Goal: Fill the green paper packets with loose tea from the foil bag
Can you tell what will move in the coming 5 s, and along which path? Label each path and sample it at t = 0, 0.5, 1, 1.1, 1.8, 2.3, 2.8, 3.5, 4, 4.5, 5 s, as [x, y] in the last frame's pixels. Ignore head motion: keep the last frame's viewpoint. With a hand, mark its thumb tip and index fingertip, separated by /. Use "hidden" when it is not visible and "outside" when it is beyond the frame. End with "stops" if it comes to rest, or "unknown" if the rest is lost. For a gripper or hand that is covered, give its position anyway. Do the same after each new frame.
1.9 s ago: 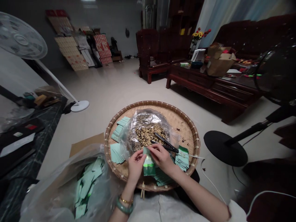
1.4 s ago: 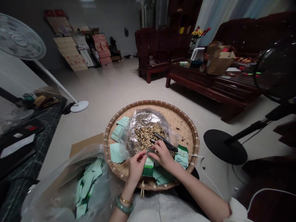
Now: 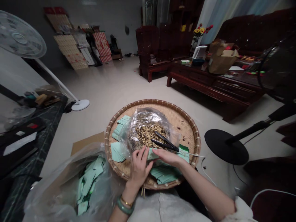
green paper packet: [151, 154] [143, 153] [139, 153] [140, 153] [144, 142] [147, 140] [147, 141] [144, 144] stops
left hand: [149, 160]/[148, 148] [143, 156]/[142, 149] [141, 157]/[137, 149] [141, 157]/[138, 148] [146, 146]/[141, 138] [148, 143]/[145, 135] [148, 144]/[146, 135] [145, 145]/[143, 138] stops
right hand: [152, 149]/[147, 156] [150, 137]/[147, 137] [145, 139]/[138, 134] [145, 139]/[139, 135] [146, 129]/[145, 125] [155, 134]/[149, 135] [154, 133]/[148, 135] [158, 127]/[155, 129] unknown

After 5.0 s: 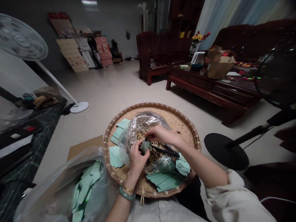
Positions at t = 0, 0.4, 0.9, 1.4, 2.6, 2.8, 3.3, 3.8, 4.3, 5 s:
green paper packet: [145, 147] [145, 147] [146, 148] [146, 147] [150, 150] [149, 151] [149, 148] [150, 150] [151, 160] [148, 158]
black handheld heat sealer: [166, 150] [166, 150] [166, 150] [166, 150] [166, 150] [166, 150] [166, 150] [166, 150] [166, 150] [167, 141]
left hand: [146, 149]/[144, 142] [146, 150]/[143, 142] [146, 150]/[144, 143] [147, 151]/[143, 143] [149, 157]/[148, 158] [152, 156]/[150, 152] [152, 155]/[149, 153] [144, 150]/[147, 151] [154, 157]/[155, 156] [149, 153]/[152, 155]
right hand: [152, 138]/[145, 139] [149, 131]/[146, 130] [148, 135]/[146, 136] [149, 146]/[150, 147] [151, 138]/[160, 143] [150, 141]/[158, 146] [150, 148]/[153, 147] [154, 146]/[158, 152] [154, 149]/[158, 158] [165, 146]/[164, 138]

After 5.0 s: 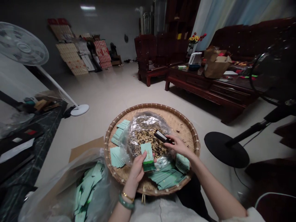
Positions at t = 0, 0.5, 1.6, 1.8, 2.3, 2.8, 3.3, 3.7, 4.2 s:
green paper packet: [148, 157] [151, 160] [151, 160] [151, 160] [151, 160] [150, 158] [151, 159] [153, 161] hidden
black handheld heat sealer: [165, 139] [157, 147] [157, 147] [157, 147] [157, 147] [162, 142] stops
left hand: [148, 151]/[152, 153] [154, 156]/[157, 158] [152, 153]/[156, 159] [151, 153]/[155, 158] [150, 153]/[154, 157] [148, 153]/[153, 157] [151, 154]/[155, 159] [152, 155]/[156, 160] [100, 166]/[111, 154]
right hand: [164, 144]/[163, 137] [158, 150]/[155, 148] [158, 151]/[156, 148] [158, 150]/[156, 148] [158, 150]/[156, 147] [160, 145]/[158, 142] [153, 143]/[153, 144] [150, 143]/[155, 148] [148, 175]/[148, 173]

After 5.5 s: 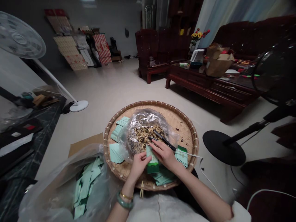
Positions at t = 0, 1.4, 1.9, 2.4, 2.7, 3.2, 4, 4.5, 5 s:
green paper packet: [152, 159] [149, 155] [150, 155] [148, 152] [149, 154] [144, 155] [138, 155] [138, 154] [141, 147]
left hand: [153, 158]/[154, 155] [144, 155]/[146, 149] [146, 158]/[147, 148] [143, 155]/[141, 145] [146, 159]/[142, 144] [143, 159]/[143, 149] [138, 158]/[135, 149] [139, 158]/[136, 148] [142, 151]/[137, 142]
right hand: [154, 152]/[149, 145] [151, 152]/[150, 151] [154, 154]/[151, 155] [154, 149]/[149, 152] [152, 151]/[147, 155] [152, 147]/[149, 153] [143, 143]/[139, 132] [141, 144]/[137, 138] [145, 135]/[144, 131]

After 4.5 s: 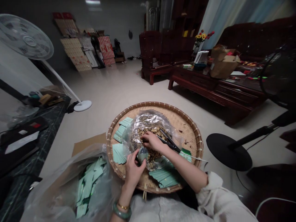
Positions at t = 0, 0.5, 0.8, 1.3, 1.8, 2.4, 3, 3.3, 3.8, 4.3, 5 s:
green paper packet: [142, 155] [145, 148] [147, 145] [149, 145] [149, 146] [139, 147] [142, 146] [144, 145] stops
left hand: [143, 159]/[140, 149] [146, 152]/[141, 143] [148, 149]/[144, 139] [149, 149]/[147, 138] [149, 149]/[147, 138] [143, 148]/[136, 141] [144, 148]/[137, 141] [145, 148]/[140, 140] [146, 148]/[142, 139] [147, 148]/[142, 139] [148, 151]/[144, 143]
right hand: [145, 145]/[141, 139] [149, 136]/[148, 132] [152, 135]/[150, 130] [156, 140]/[151, 141] [155, 138]/[146, 135] [150, 140]/[148, 140] [147, 140]/[146, 140] [150, 135]/[148, 134] [148, 138]/[145, 136] [148, 144]/[147, 140] [151, 142]/[151, 143]

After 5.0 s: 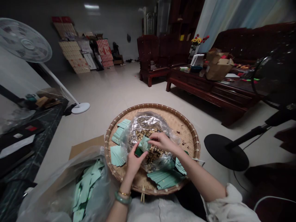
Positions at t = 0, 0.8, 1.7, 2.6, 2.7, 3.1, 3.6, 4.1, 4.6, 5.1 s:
green paper packet: [142, 146] [147, 149] [149, 146] [151, 153] [150, 152] [148, 145] [153, 150] [154, 158] [151, 153] [151, 155]
black handheld heat sealer: [165, 137] [165, 137] [165, 137] [165, 137] [165, 137] [165, 137] [165, 137] [165, 137] [168, 137] [170, 144]
left hand: [145, 152]/[141, 145] [141, 149]/[145, 151] [149, 154]/[151, 160] [151, 149]/[151, 147] [149, 146]/[149, 145] [148, 140]/[147, 140] [153, 144]/[152, 143] [159, 154]/[156, 151] [155, 152]/[155, 152] [156, 155]/[155, 155]
right hand: [148, 143]/[148, 144] [148, 146]/[151, 149] [152, 141]/[156, 146] [152, 146]/[153, 144] [152, 145]/[153, 141] [151, 140]/[154, 139] [154, 143]/[155, 140] [153, 147]/[155, 147] [162, 143]/[163, 133] [162, 150]/[158, 141]

